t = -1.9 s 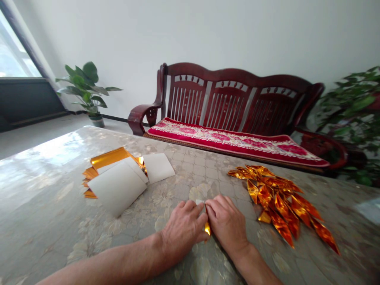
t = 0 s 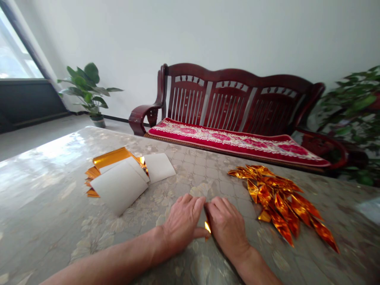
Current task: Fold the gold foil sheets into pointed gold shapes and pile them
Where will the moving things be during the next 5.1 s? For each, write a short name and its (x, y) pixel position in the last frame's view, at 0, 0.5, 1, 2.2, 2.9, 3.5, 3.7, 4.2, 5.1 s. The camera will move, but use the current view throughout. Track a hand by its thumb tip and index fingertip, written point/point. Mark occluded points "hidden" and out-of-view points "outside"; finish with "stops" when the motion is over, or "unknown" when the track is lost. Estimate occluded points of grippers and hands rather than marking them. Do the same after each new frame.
left hand: (210, 237)/(206, 205) (210, 238)/(207, 203) (210, 238)/(207, 203) (208, 234)/(206, 204) (208, 233)/(206, 203) (210, 232)/(206, 203) (209, 233)/(206, 203) (207, 233)/(204, 198) (207, 231)/(209, 208)
right hand: (210, 207)/(208, 212) (213, 207)/(209, 208) (217, 210)/(217, 214) (213, 212)/(211, 219) (215, 213)/(212, 219) (213, 215)/(208, 219) (213, 216)/(205, 217) (213, 218)/(207, 220) (219, 217)/(210, 221)

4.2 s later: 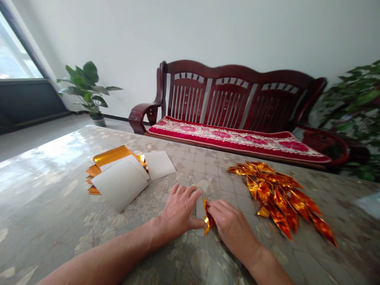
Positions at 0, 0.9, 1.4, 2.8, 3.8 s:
folded gold foil sheet: (207, 216) (208, 218) (209, 218) (204, 206) (203, 206)
left hand: (207, 229)/(203, 194) (207, 226)/(209, 204) (207, 226)/(208, 205) (199, 215)/(196, 207) (196, 226)/(206, 217)
right hand: (213, 213)/(206, 216) (218, 212)/(209, 216) (225, 215)/(220, 225) (218, 212)/(209, 213) (219, 214)/(208, 213)

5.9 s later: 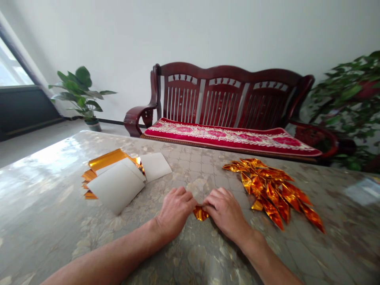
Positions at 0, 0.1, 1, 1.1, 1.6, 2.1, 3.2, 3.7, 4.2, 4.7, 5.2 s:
folded gold foil sheet: (201, 211) (200, 212) (197, 210) (198, 211) (201, 214) (200, 215) (203, 207) (204, 199) (202, 194) (200, 195) (196, 199)
left hand: (196, 206)/(192, 209) (196, 208)/(192, 209) (190, 223)/(197, 217) (190, 224)/(197, 217) (200, 221)/(196, 223) (199, 216)/(192, 208) (192, 207)/(188, 209) (195, 200)/(195, 201) (193, 188)/(191, 190) (200, 192)/(200, 199) (195, 189)/(194, 201)
right hand: (204, 205)/(204, 207) (204, 205)/(205, 208) (204, 217)/(209, 220) (204, 218)/(212, 224) (208, 212)/(216, 216) (207, 213)/(212, 212) (209, 205)/(212, 209) (216, 199)/(216, 202) (215, 197)/(214, 201) (213, 205)/(209, 207) (196, 217)/(191, 217)

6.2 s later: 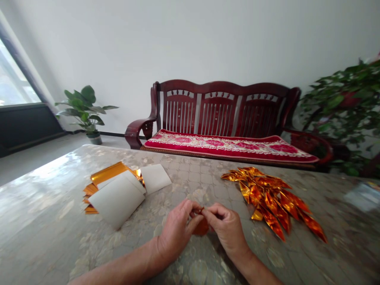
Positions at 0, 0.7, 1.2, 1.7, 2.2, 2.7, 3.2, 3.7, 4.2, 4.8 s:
folded gold foil sheet: (201, 225) (201, 224) (199, 228) (199, 229) (200, 232) (200, 232) (198, 226) (206, 211) (208, 209) (205, 204)
left hand: (201, 216)/(201, 215) (200, 210)/(199, 219) (198, 207)/(199, 216) (199, 205)/(198, 217) (197, 207)/(199, 211) (200, 210)/(198, 210) (200, 210)/(200, 212) (202, 213)/(203, 208) (197, 215)/(204, 214) (195, 207)/(195, 199)
right hand: (203, 209)/(205, 220) (204, 207)/(205, 210) (205, 209)/(203, 214) (206, 215)/(197, 210) (203, 214)/(198, 214) (200, 212)/(205, 222) (203, 209)/(205, 217) (212, 199)/(212, 208) (214, 198)/(214, 208) (215, 198)/(214, 202)

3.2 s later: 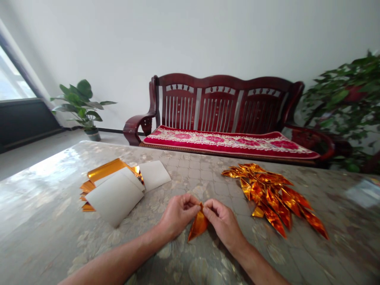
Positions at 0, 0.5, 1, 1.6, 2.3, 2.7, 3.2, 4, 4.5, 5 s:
folded gold foil sheet: (198, 223) (206, 209) (208, 206) (206, 202) (203, 204) (203, 203) (200, 207) stops
left hand: (201, 207)/(200, 209) (203, 210)/(204, 205) (198, 213)/(204, 212) (195, 205)/(196, 196) (193, 203)/(190, 201) (190, 204)/(191, 206) (189, 204)/(194, 206) (189, 209)/(198, 212) (189, 206)/(195, 208) (193, 206)/(198, 211)
right hand: (203, 206)/(205, 215) (213, 196)/(213, 205) (214, 196)/(215, 205) (216, 195)/(214, 199) (213, 200)/(212, 206) (212, 199)/(211, 201) (215, 208)/(207, 209) (215, 209)/(203, 206) (214, 211)/(202, 209) (215, 212)/(202, 211)

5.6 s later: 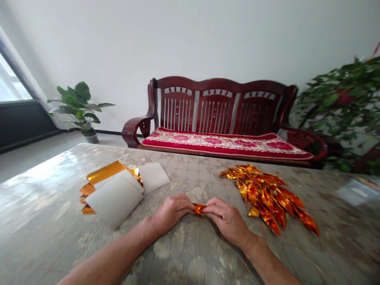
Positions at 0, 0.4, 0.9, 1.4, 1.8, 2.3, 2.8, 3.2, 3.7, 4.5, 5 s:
folded gold foil sheet: (199, 209) (199, 211) (199, 212) (199, 214) (199, 216) (200, 218) (200, 218) (198, 208) (198, 210) (199, 212) (197, 209)
left hand: (194, 209)/(198, 211) (195, 210)/(198, 212) (196, 211)/(200, 214) (197, 214)/(199, 218) (198, 214)/(200, 221) (199, 216)/(199, 223) (198, 215)/(199, 224) (193, 208)/(197, 211) (195, 209)/(199, 212) (192, 212)/(197, 215) (192, 208)/(195, 208)
right hand: (207, 212)/(200, 213) (205, 212)/(202, 215) (204, 212)/(201, 216) (204, 214)/(203, 220) (203, 213)/(204, 222) (205, 214)/(206, 222) (205, 214)/(205, 224) (204, 212)/(199, 215) (203, 213)/(198, 215) (205, 214)/(199, 218) (204, 214)/(196, 210)

